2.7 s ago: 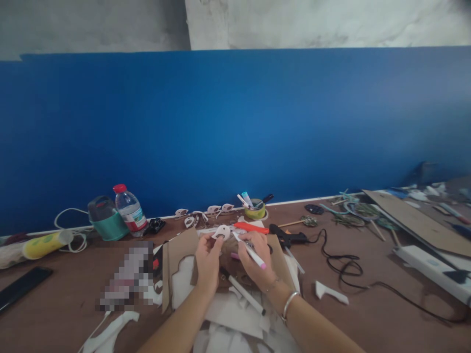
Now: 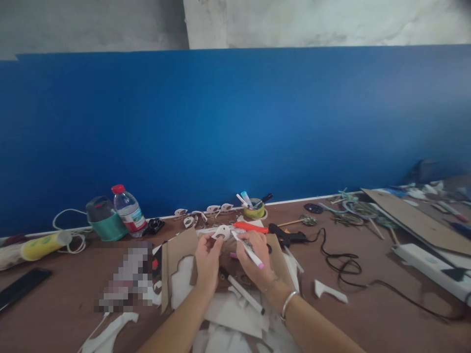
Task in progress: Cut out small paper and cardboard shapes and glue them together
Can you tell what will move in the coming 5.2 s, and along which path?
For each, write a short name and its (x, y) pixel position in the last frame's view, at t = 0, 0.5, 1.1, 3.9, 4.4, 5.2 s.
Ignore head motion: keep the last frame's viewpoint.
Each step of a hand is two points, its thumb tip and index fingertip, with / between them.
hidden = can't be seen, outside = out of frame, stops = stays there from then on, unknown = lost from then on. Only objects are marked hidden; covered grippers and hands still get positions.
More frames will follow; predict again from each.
small white paper cutout: (222, 231) (221, 231) (221, 231) (236, 236) (230, 229) (233, 232)
white marker with pink end: (249, 251) (249, 253) (248, 251) (256, 249) (256, 242) (255, 235)
left hand: (221, 237)/(217, 234) (220, 237)/(216, 234) (220, 237)/(216, 234) (232, 253)/(231, 233) (224, 240)/(225, 236) (230, 243)/(230, 237)
right hand: (242, 243)/(237, 241) (243, 244)/(238, 242) (242, 244)/(237, 242) (250, 244)/(244, 237) (247, 236)/(246, 225) (241, 233)/(240, 227)

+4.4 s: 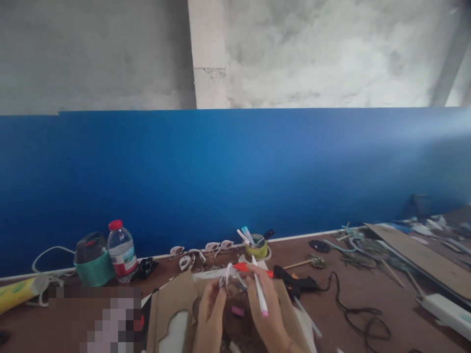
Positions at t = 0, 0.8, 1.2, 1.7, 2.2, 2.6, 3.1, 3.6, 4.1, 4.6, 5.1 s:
small white paper cutout: (230, 274) (234, 277) (230, 249) (221, 249) (226, 247) stops
white marker with pink end: (260, 291) (259, 281) (242, 251) (228, 252) (231, 243) (276, 292) (270, 299) (234, 332) (240, 323) (254, 307) (261, 299)
pink marker cap: (238, 311) (238, 311) (238, 311) (238, 311) (238, 311) (238, 309) hidden hidden hidden (239, 295) (224, 288)
left hand: (224, 288)/(225, 281) (230, 291)/(231, 283) (224, 288)/(221, 283) (225, 291)/(225, 286) (225, 291)/(225, 286) (235, 314)/(242, 307) (224, 292)/(228, 282) unknown
right hand: (249, 282)/(248, 269) (242, 279)/(242, 271) (239, 257)/(233, 246) (232, 251)/(225, 248) (233, 242)/(228, 241) (265, 282)/(263, 290) (259, 286)/(259, 305) (236, 340)/(217, 319) (244, 350)/(224, 316) (250, 307)/(238, 296) (256, 285)/(254, 299)

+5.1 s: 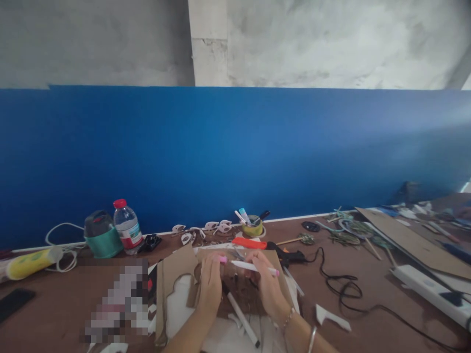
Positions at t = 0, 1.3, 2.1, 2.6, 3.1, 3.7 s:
white marker with pink end: (255, 268) (261, 262) (232, 271) hidden hidden hidden
pink marker cap: (222, 259) (239, 269) (224, 265) (220, 266) stops
black-handled scissors: (252, 271) (252, 271) (252, 271) (252, 271) (252, 267) (257, 261)
left hand: (217, 261)/(226, 265) (228, 270)/(238, 268) (224, 267)/(229, 260) (248, 286)/(261, 280) (242, 281)/(245, 271) (233, 266)/(237, 259)

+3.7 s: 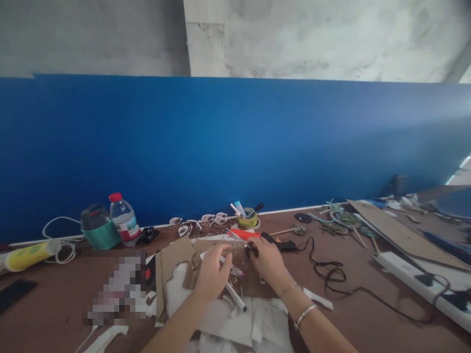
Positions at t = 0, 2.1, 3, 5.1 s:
white paper strip: hidden (210, 243) (205, 213) (205, 239)
wide white paper strip: hidden (226, 268) (186, 228) (216, 274)
left hand: (228, 255)/(232, 249) (196, 243)/(203, 233) (184, 226)/(178, 223) (208, 252)/(223, 244)

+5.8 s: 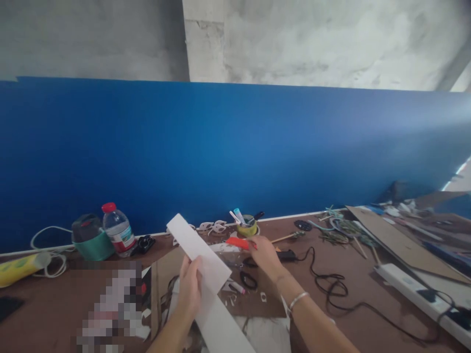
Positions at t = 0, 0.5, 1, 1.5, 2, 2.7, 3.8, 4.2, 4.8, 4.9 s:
white paper strip: (198, 253) (196, 246) (206, 245) (230, 251) (237, 236) (230, 233) (234, 239) stops
orange utility knife: (241, 243) (241, 232) (241, 242) (250, 241) (262, 236) (245, 245) (238, 260) stops
left hand: (203, 256)/(199, 249) (201, 256)/(193, 248) (212, 260)/(200, 249) (223, 270)/(219, 250) (215, 261)/(212, 256) (205, 255)/(202, 246) (208, 256)/(205, 247) stops
right hand: (248, 244)/(243, 246) (246, 237)/(239, 232) (239, 249)/(237, 245) (239, 250)/(242, 242) (251, 242)/(255, 240) (244, 255)/(241, 248) (244, 271)/(235, 251) stops

